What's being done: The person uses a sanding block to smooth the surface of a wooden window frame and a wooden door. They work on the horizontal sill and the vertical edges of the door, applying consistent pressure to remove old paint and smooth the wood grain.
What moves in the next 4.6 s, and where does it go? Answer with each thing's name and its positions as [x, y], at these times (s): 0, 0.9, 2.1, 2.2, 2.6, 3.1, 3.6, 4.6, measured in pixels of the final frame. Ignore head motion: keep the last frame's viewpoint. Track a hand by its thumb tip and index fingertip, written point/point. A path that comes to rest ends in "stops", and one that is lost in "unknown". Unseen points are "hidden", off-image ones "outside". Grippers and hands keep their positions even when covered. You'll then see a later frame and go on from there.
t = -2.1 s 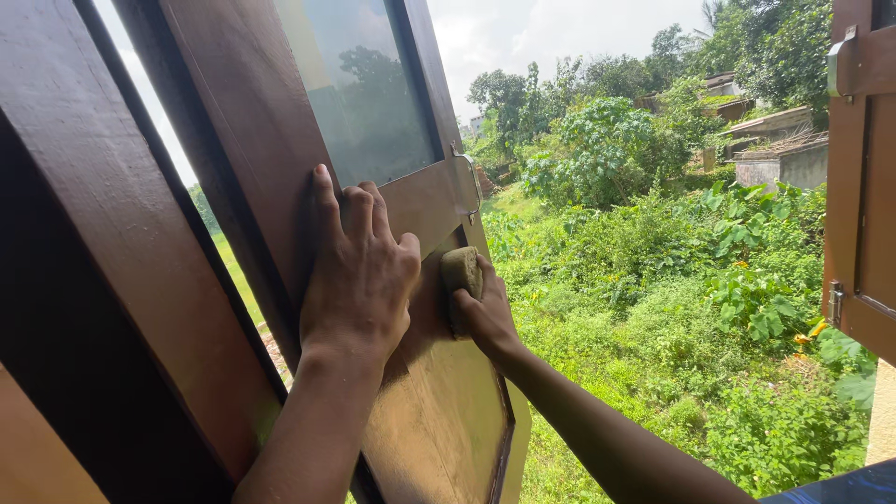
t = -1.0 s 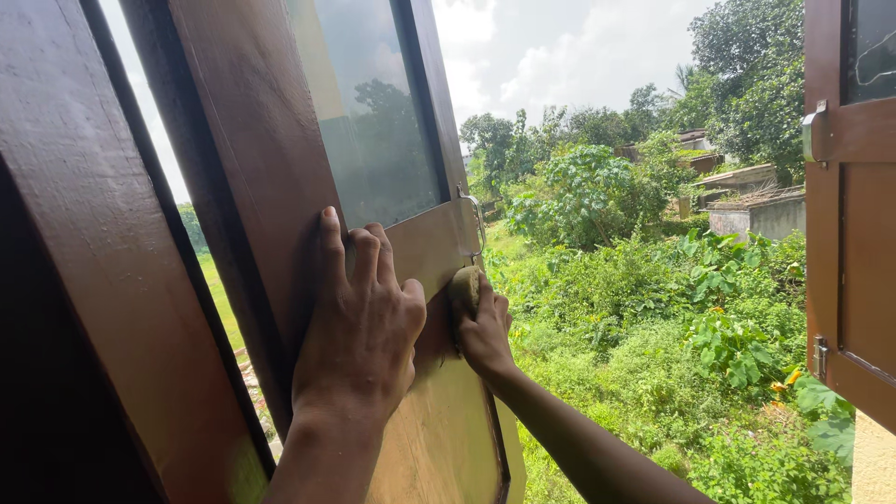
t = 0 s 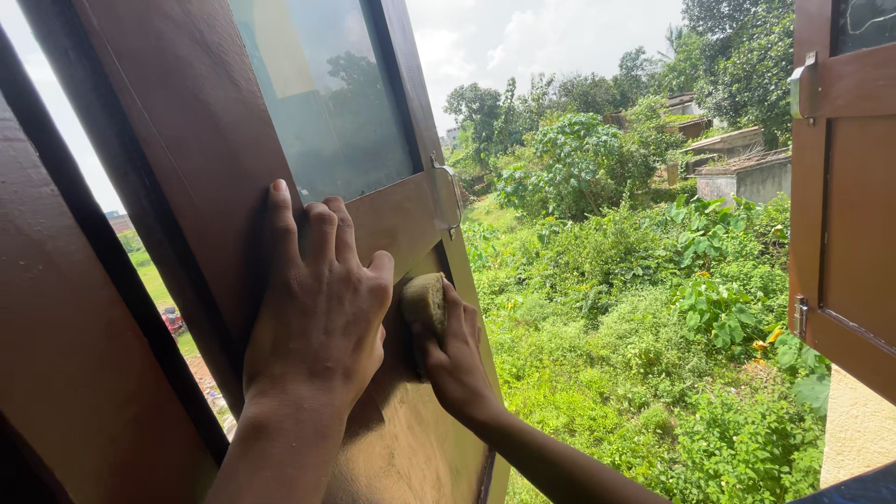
yellowish sanding block: [424, 308] [415, 350] [429, 319] [417, 335] [417, 329] [444, 283] [422, 325] [449, 295]
left hand: [359, 304]/[350, 281] [348, 310]/[342, 289] [350, 309]/[348, 296] [348, 310]/[346, 300] [350, 310]/[347, 295] [349, 309]/[343, 291] [348, 309]/[337, 287] [351, 313]/[344, 295]
right hand: [417, 325]/[444, 277] [412, 386]/[431, 308] [429, 348]/[442, 281] [417, 369]/[434, 295] [426, 362]/[434, 291] [451, 299]/[462, 248] [428, 347]/[441, 283] [453, 314]/[461, 260]

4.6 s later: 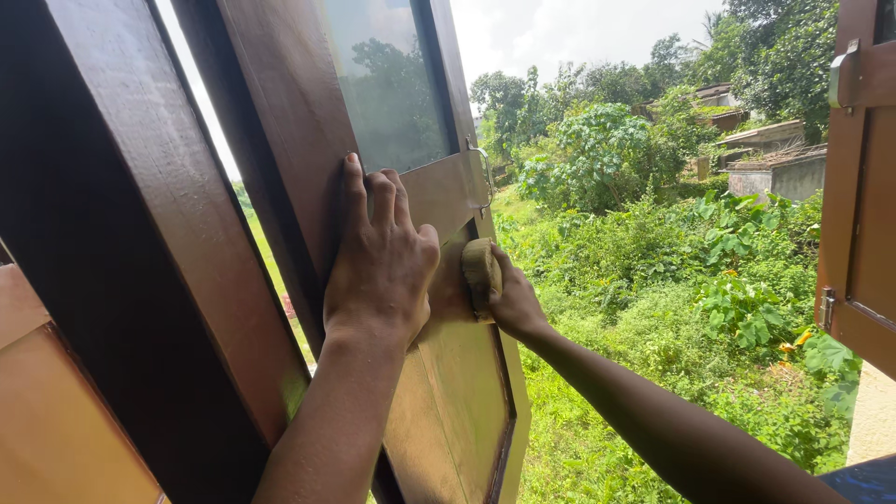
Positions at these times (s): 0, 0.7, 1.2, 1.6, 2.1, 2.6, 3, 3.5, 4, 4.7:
yellowish sanding block: [480, 273] [450, 319] [464, 289] [489, 271] [465, 293] [452, 328] [491, 324] [447, 325] [451, 376] [452, 416]
left hand: [399, 274]/[394, 257] [410, 274]/[399, 255] [405, 271]/[400, 258] [404, 269]/[399, 259] [400, 270]/[393, 258] [401, 272]/[390, 263] [393, 276]/[387, 279] [416, 365]/[404, 359] [415, 347]/[396, 366] [416, 349]/[392, 373]
right hand: [484, 291]/[494, 241] [438, 348]/[454, 277] [465, 312]/[477, 251] [487, 285]/[503, 238] [466, 324]/[479, 259] [449, 363]/[463, 289] [483, 336]/[501, 295] [439, 348]/[457, 289] [446, 407]/[461, 338] [455, 454]/[461, 375]

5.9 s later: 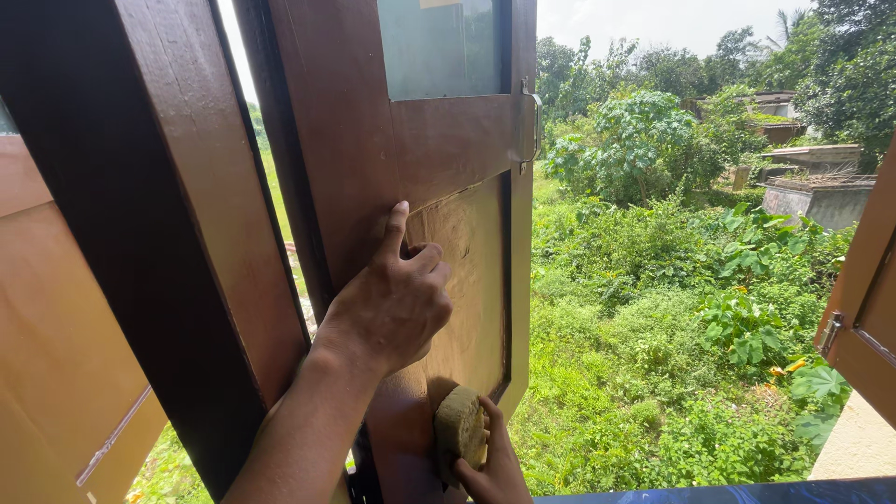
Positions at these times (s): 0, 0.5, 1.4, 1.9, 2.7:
yellowish sanding block: [461, 430] [453, 361] [466, 423] [462, 329] [482, 394]
left hand: [423, 295]/[403, 317] [428, 300]/[408, 315] [419, 299]/[401, 322] [424, 313]/[403, 322] [421, 307]/[400, 326]
right hand: [459, 459]/[479, 391] [447, 393]/[472, 321] [463, 451]/[488, 388] [447, 354]/[478, 287] [474, 416]/[501, 355]

